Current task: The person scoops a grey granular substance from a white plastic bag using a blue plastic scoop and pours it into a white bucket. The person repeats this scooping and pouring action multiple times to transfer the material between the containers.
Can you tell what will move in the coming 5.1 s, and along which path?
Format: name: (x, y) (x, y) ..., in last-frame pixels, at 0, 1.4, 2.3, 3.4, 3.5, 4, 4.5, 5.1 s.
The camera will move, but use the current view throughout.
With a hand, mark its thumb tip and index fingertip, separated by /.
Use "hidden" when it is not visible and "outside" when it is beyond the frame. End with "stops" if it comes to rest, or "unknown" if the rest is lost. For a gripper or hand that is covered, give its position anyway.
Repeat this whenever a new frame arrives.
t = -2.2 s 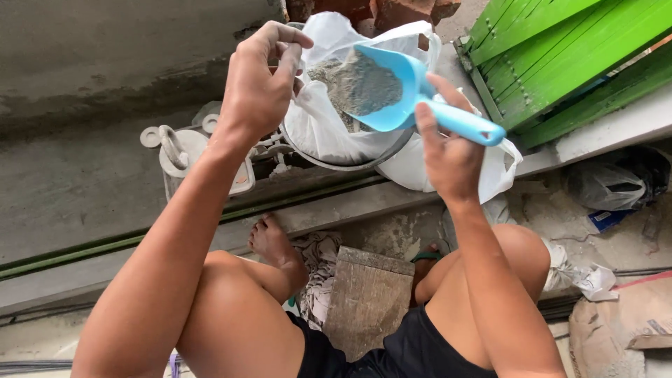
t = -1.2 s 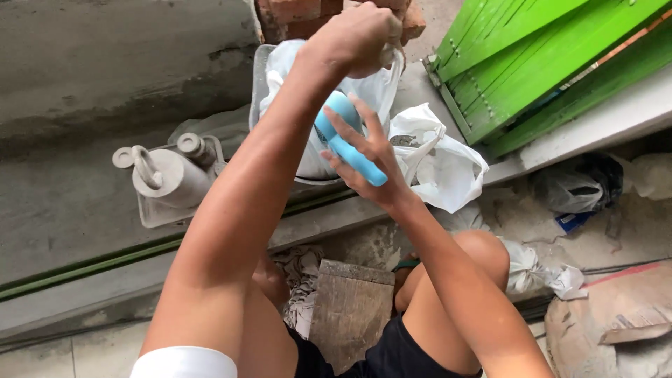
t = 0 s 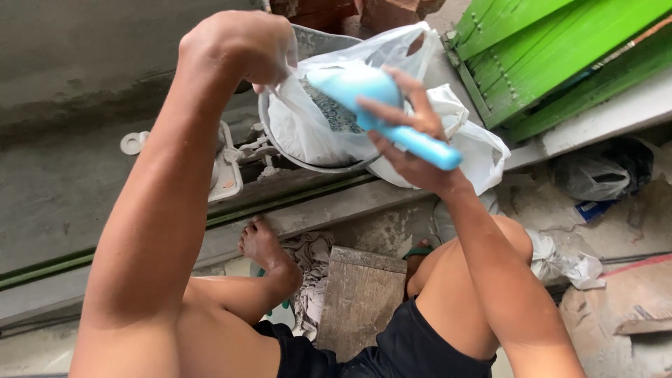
blue plastic scoop: (373, 105) (438, 141) (459, 153) (465, 150) (477, 150) (566, 97) (467, 88) (376, 99)
large translucent white plastic bag: (326, 113) (336, 89) (336, 89) (336, 89) (336, 89) (325, 90) (333, 109) (318, 116)
small white plastic bag: (457, 145) (497, 132) (471, 125) (454, 136) (451, 138) (452, 155) stops
left hand: (259, 82)/(288, 74) (445, 114)/(459, 105) (454, 112)/(454, 115) (431, 103)/(440, 102) (432, 106)/(440, 103) (424, 60)/(429, 72) (315, 83)/(300, 41) (283, 45)/(305, 41)
right hand: (371, 134)/(365, 103) (432, 146)/(422, 138) (427, 141)/(421, 142) (489, 150)/(478, 149) (507, 155)/(492, 156) (631, 117)/(595, 102) (521, 100)/(492, 86) (398, 95)/(395, 65)

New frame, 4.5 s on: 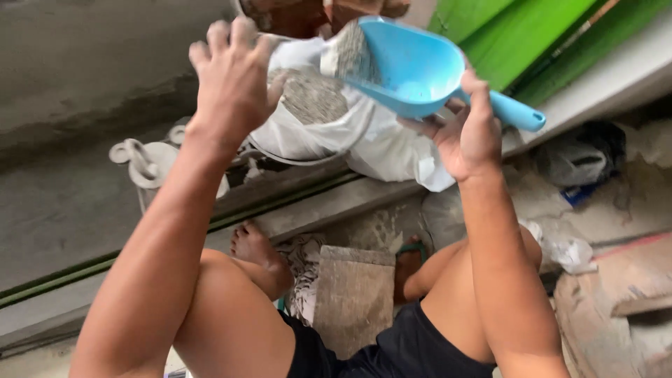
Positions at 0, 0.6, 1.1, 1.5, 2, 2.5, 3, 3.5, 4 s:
blue plastic scoop: (422, 73) (340, 90) (326, 84) (362, 65) (352, 76) (331, 79) (424, 51) (494, 131) (455, 145)
large translucent white plastic bag: (304, 105) (287, 109) (284, 105) (306, 102) (296, 96) (297, 99) (307, 89) stops
small white plastic bag: (397, 149) (397, 149) (397, 149) (397, 149) (397, 149) (397, 149) (397, 149) (397, 149) (424, 130)
left hand: (286, 81)/(268, 43) (249, 45)/(269, 41) (249, 40)/(233, 27) (270, 64)/(273, 32) (226, 15)/(239, 26) (261, 30)/(245, 38) (308, 16)/(300, 24) (434, 94)/(451, 71) (418, 121)/(412, 112)
right hand: (467, 78)/(447, 70) (358, 84)/(356, 58) (334, 106)/(327, 74) (370, 92)/(368, 58) (361, 97)/(361, 63) (339, 110)/(328, 82) (465, 66)/(476, 43) (519, 131)/(528, 116) (471, 147)/(477, 142)

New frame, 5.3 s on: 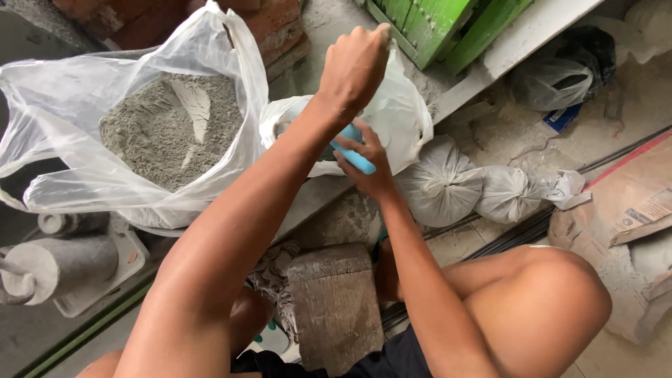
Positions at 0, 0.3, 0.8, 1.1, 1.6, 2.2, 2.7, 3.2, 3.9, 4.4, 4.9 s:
blue plastic scoop: (344, 144) (359, 141) (346, 141) (347, 129) (399, 139) (413, 62) (195, 157) (157, 142) (193, 129) (225, 116) (235, 95)
large translucent white plastic bag: (163, 131) (163, 131) (163, 131) (163, 131) (163, 131) (116, 164) (145, 165) (109, 199) (114, 193) (128, 193) (144, 187)
small white plastic bag: (373, 116) (370, 121) (363, 123) (349, 123) (332, 159) (341, 155) stops
left hand: (370, 45)/(372, 55) (375, 56)/(382, 61) (321, 121)/(318, 107) (314, 126)/(316, 123) (284, 102)/(304, 95) (137, 54)/(213, 63) (67, 160)/outside outside/(33, 205) outside/(66, 175) outside/(45, 154) outside/(47, 147)
right hand: (339, 151)/(332, 137) (334, 134)/(340, 114) (338, 129)/(337, 116) (351, 125)/(354, 113) (440, 148)/(432, 124) (526, 91)/(490, 38) (210, 166)/(201, 97) (163, 171)/(133, 141) (194, 130)/(200, 109) (255, 105)/(261, 94) (281, 82)/(286, 66)

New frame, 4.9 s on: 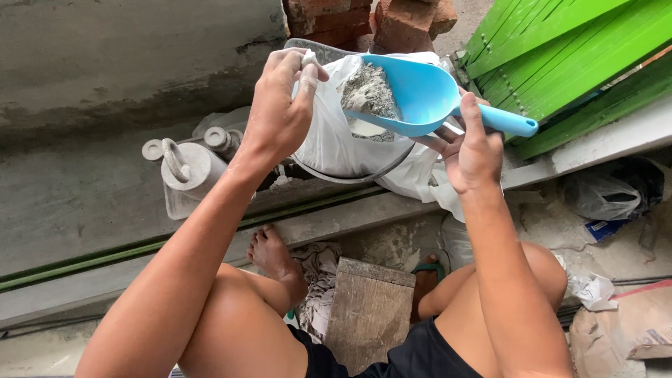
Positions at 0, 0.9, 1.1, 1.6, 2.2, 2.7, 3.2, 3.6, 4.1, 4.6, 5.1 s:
blue plastic scoop: (420, 98) (500, 83) (562, 95) (560, 209) (466, 206) (464, 151) (500, 150) (556, 118) (467, 102) (406, 136) (400, 127)
large translucent white plastic bag: (346, 128) (367, 122) (367, 122) (367, 122) (367, 122) (367, 122) (367, 122) (367, 122) (367, 122) (348, 134) (360, 131)
small white plastic bag: (428, 173) (428, 173) (428, 173) (428, 173) (456, 165) (465, 164) (465, 175) stops
left hand: (311, 67)/(326, 78) (383, 29)/(378, 3) (446, 32)/(450, 10) (467, 144)/(492, 124) (438, 141)/(444, 136) (438, 108)/(449, 109) (449, 205)/(448, 182) (432, 207)/(431, 202) (334, 90)/(295, 62) (303, 98)/(309, 97) (317, 116)/(339, 95)
right hand: (469, 98)/(459, 93) (580, 110)/(551, 97) (649, 131)/(616, 116) (617, 251)/(596, 237) (499, 224)/(496, 220) (452, 170)/(452, 154) (516, 153)/(535, 139) (626, 136)/(622, 124) (516, 120)/(526, 86) (391, 132)/(393, 111) (408, 140)/(401, 127)

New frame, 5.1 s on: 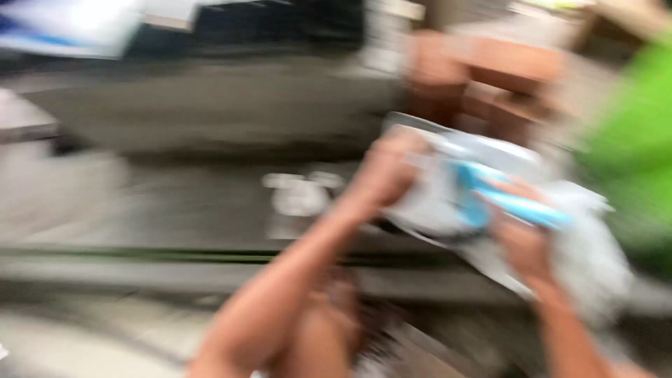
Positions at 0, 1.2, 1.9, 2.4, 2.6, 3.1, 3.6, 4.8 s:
blue plastic scoop: (485, 193) (479, 190) (529, 184) (605, 184) (661, 206) outside (562, 268) (531, 270)
small white plastic bag: (567, 252) (567, 252) (567, 252) (567, 252) (567, 252) (567, 252) (542, 251) (585, 243)
left hand: (410, 169)/(433, 154) (444, 155)/(450, 165) (414, 133)/(407, 147) (525, 113)/(534, 99) (540, 135)/(553, 116) (575, 219)/(586, 178) (586, 217)/(600, 218) (661, 208)/(661, 214)
right hand: (492, 207)/(487, 193) (493, 187)/(493, 183) (588, 193)/(572, 189) outside/(657, 199) outside outside (561, 266)/(568, 259) (516, 266)/(525, 247)

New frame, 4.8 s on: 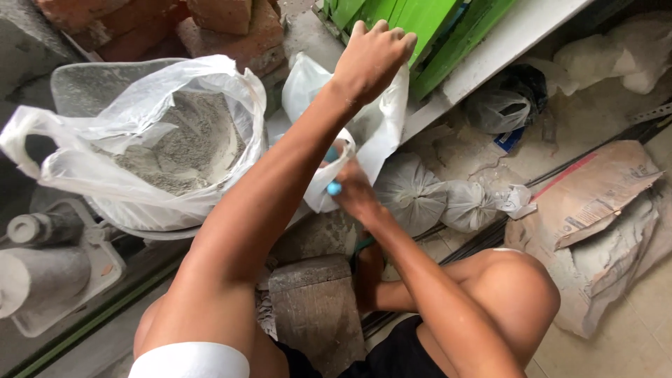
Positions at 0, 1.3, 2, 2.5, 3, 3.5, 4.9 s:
blue plastic scoop: (334, 168) (278, 91) (175, 154) (191, 148) (193, 147) (206, 140) (242, 114)
large translucent white plastic bag: (163, 145) (163, 145) (137, 178) (140, 183) (135, 182) (139, 184) (136, 211)
small white plastic bag: (352, 126) (290, 199) stops
left hand: (396, 49)/(398, 55) (182, 136)/(113, 87) (70, 127)/(69, 144) (90, 127)/(91, 144) (84, 118)/(79, 147) (83, 128)/(97, 140) outside/(46, 70)
right hand: (319, 175)/(322, 147) (354, 103)/(342, 58) (181, 170)/(179, 142) (204, 147)/(207, 129) (207, 143)/(211, 127) (225, 128)/(230, 117) (295, 95)/(286, 85)

